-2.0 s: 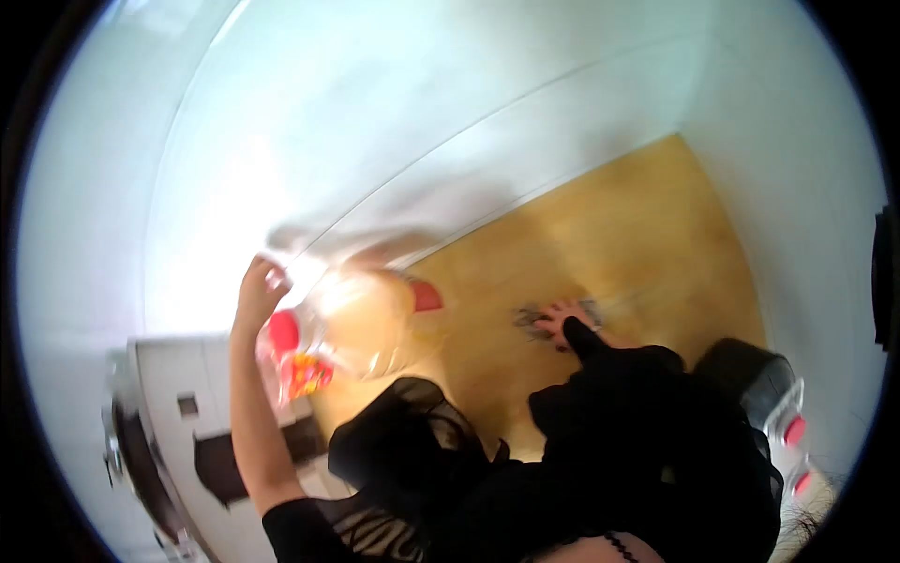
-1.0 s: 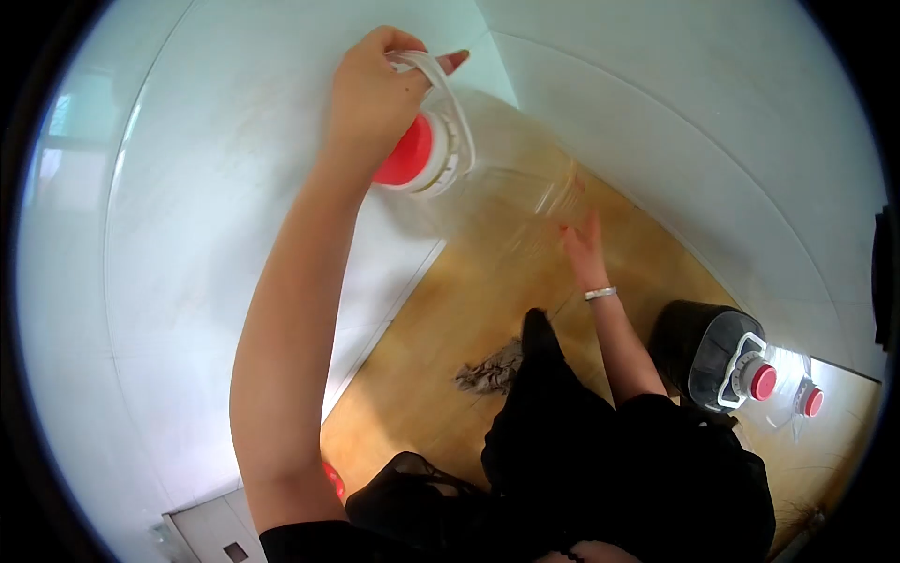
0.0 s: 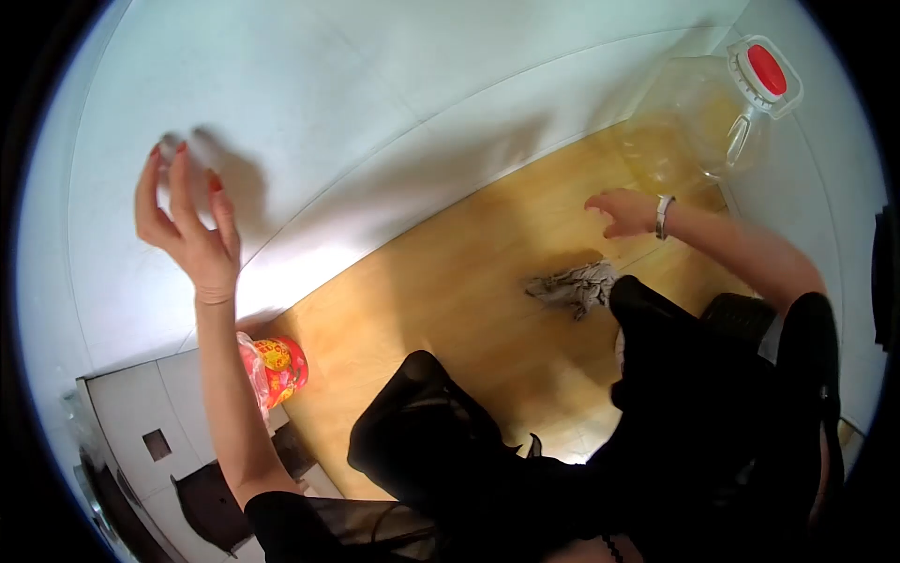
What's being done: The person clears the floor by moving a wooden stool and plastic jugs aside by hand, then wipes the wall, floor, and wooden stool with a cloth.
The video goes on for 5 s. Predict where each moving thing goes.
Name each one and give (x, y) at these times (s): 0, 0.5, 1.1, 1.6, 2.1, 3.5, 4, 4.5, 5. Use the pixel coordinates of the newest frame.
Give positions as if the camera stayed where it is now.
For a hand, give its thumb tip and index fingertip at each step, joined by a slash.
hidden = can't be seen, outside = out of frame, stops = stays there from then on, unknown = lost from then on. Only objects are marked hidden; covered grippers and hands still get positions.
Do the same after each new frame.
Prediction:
gray-brown cloth: (572, 286) (575, 280) (514, 182) (496, 184) (566, 210) (541, 287) (445, 230) (380, 295) (578, 291)
left hand: (212, 176)/(182, 148) (196, 174)/(165, 146) (189, 168)/(152, 155) (201, 164)/(158, 149) (212, 163)/(169, 142) (409, 377)/(364, 337) stops
right hand: (598, 236)/(584, 202) (553, 288)/(545, 270) (527, 159)/(536, 157) (511, 153)/(522, 153) (576, 154)/(591, 148) (542, 306)/(533, 282) (429, 222)/(445, 207) (362, 316)/(352, 304) (548, 317)/(559, 299)

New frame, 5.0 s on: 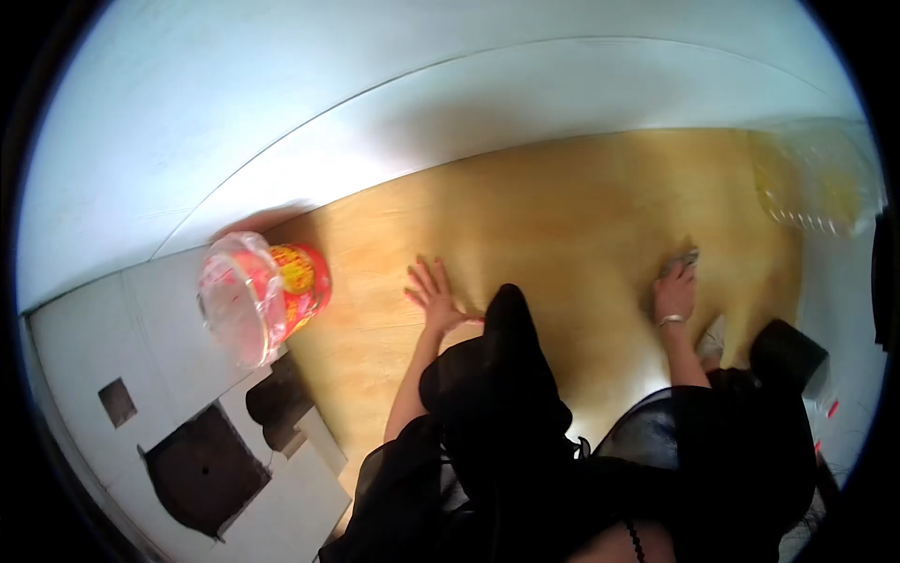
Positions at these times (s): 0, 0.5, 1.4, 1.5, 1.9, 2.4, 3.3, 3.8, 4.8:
jug of dark liquid with red cap: (790, 360) (790, 360) (790, 360) (790, 360) (789, 355) (818, 307) (821, 259) stops
empty clear jug with red cap: (800, 426) (800, 426) (800, 426) (800, 426) (800, 426) (800, 426) (794, 417) (816, 383) (829, 365)
gray-brown cloth: (681, 267) (729, 250) (616, 352) stops
left hand: (472, 320)/(421, 262) (464, 316)/(419, 263) (427, 284)/(413, 260) (444, 304)/(411, 254) (401, 320)/(372, 295) (397, 403)/(376, 386) (704, 293)/(704, 242) (668, 317)/(663, 265) (670, 316)/(667, 268)
right hand: (648, 285)/(664, 270) (731, 239)/(743, 226) (753, 302)/(761, 284) (828, 319)/(831, 316) (843, 349)/(840, 358) (875, 301)/(871, 310) (814, 426)/(818, 429) (842, 384)/(845, 386) (851, 364)/(853, 365)

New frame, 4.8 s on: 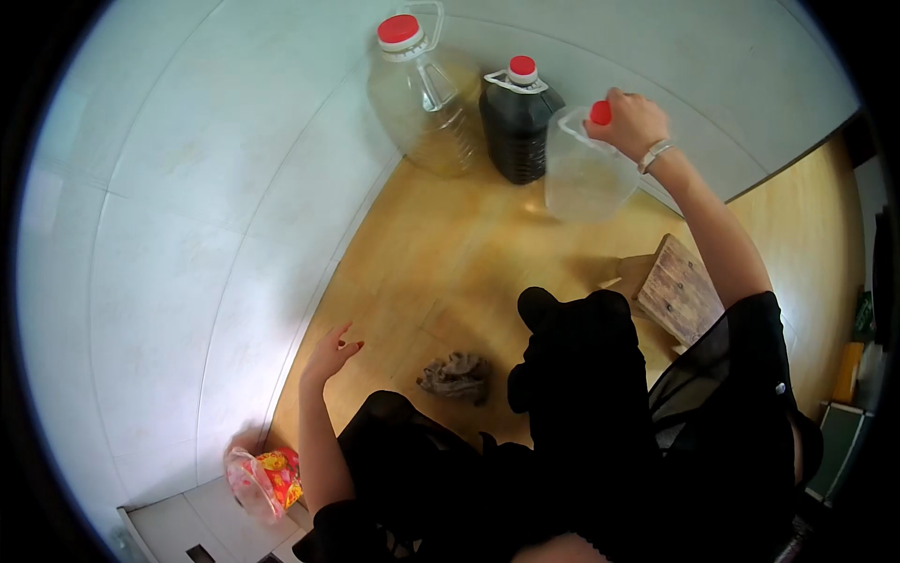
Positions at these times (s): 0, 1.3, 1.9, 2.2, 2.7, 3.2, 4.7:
empty clear jug with red cap: (589, 166) (767, 318) stops
small wooden stool: (678, 293) (678, 293) (700, 312) (652, 278) (384, 266) (331, 238) (332, 215)
gray-brown cloth: (454, 376) (454, 376) (454, 376) (454, 376) (454, 376) (454, 376) (291, 285)
left hand: (359, 346)/(348, 323) (379, 345)/(371, 326) (375, 344)/(365, 325) (371, 345)/(360, 326) (337, 327)/(307, 306) (300, 301)/(291, 299) (269, 291)/(280, 279)
right hand: (595, 122)/(616, 112) (806, 311)/(810, 317) (711, 292)/(716, 300) (667, 255)/(686, 258) (347, 268)/(356, 241) (363, 307)/(354, 302) (310, 310)/(298, 292)

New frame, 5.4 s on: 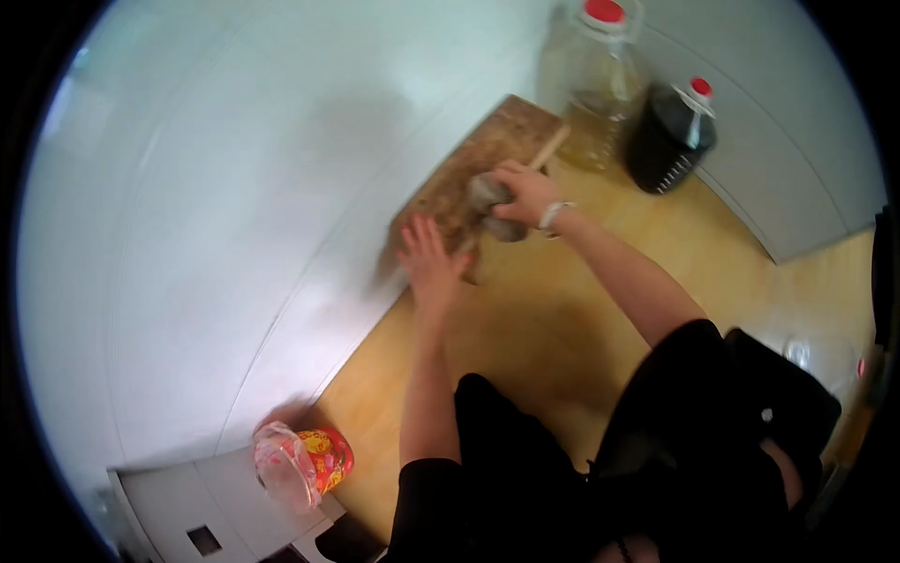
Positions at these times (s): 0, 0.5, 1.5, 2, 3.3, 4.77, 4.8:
gray-brown cloth: (494, 204) (657, 233) (648, 263) (701, 187) (726, 269) stops
right hand: (504, 211)/(500, 189) (658, 241)/(648, 221) (658, 279)/(657, 265) (693, 191)/(697, 182) (715, 287)/(720, 273) (722, 250)/(721, 253) (719, 260)/(719, 262)

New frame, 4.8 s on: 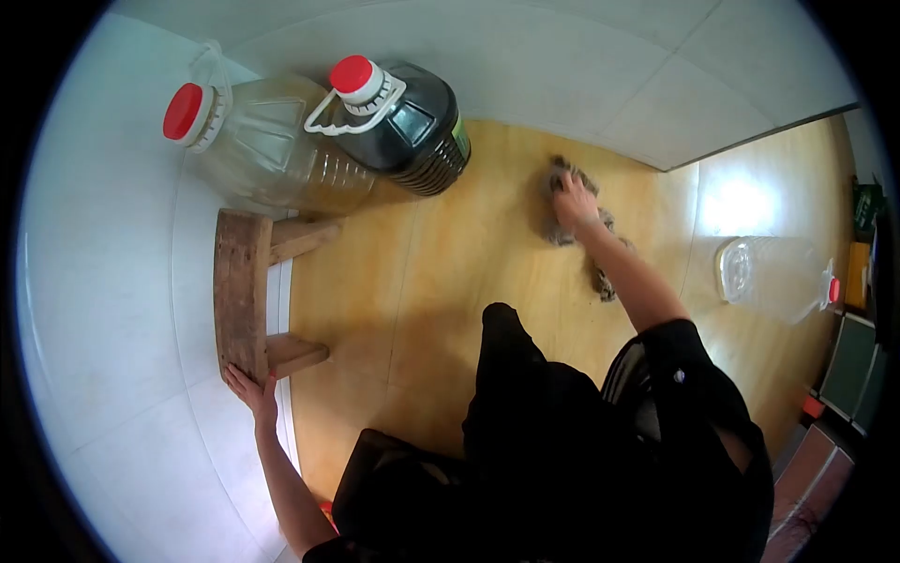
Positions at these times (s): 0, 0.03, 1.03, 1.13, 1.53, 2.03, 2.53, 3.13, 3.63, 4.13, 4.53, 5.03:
gray-brown cloth: (579, 214) (583, 220) (589, 275) (591, 280) (638, 262) (617, 216) (608, 213) (609, 224) (605, 237) (603, 240) (604, 240) (600, 255)
right hand: (563, 205)/(564, 206) (564, 220)/(566, 220) (576, 295)/(581, 281) (588, 290)/(597, 271) (654, 247)/(663, 252) (571, 200)/(577, 189) (562, 191)/(565, 189) (561, 215)/(564, 212) (564, 247)/(571, 243) (571, 238)/(563, 205) (562, 263)/(561, 236) (636, 273)/(651, 265)

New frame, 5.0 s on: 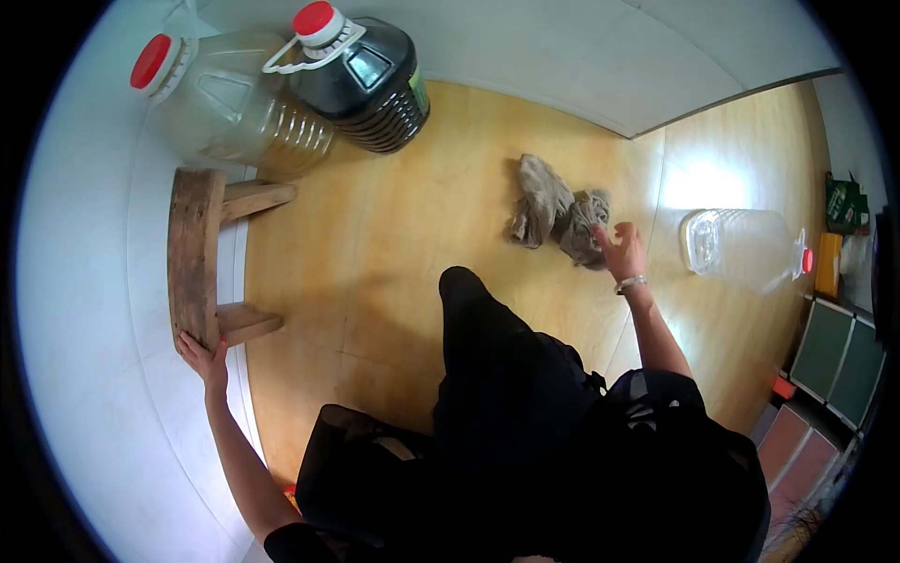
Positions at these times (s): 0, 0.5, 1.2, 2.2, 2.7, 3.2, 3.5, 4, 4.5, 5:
gray-brown cloth: (560, 214) (527, 191) (550, 178) (583, 298) (603, 246) (580, 307) (556, 198) (442, 226) (458, 264) (454, 264)
left hand: (219, 340)/(179, 330) (221, 339)/(179, 331) (219, 342)/(179, 331) (217, 343)/(179, 329) (216, 344)/(178, 331) (216, 346)/(179, 332) (220, 342)/(180, 331) (230, 357)/(175, 353) (318, 427)/(282, 425) (385, 405)/(353, 401)
right hand: (598, 232)/(614, 225) (501, 184)/(508, 178) (613, 170)/(622, 146) (603, 289)/(613, 258) (587, 222)/(604, 195) (570, 329)/(561, 300) (545, 190)/(553, 156) (437, 262)/(413, 240) (469, 290)/(436, 279) (459, 288)/(428, 276)

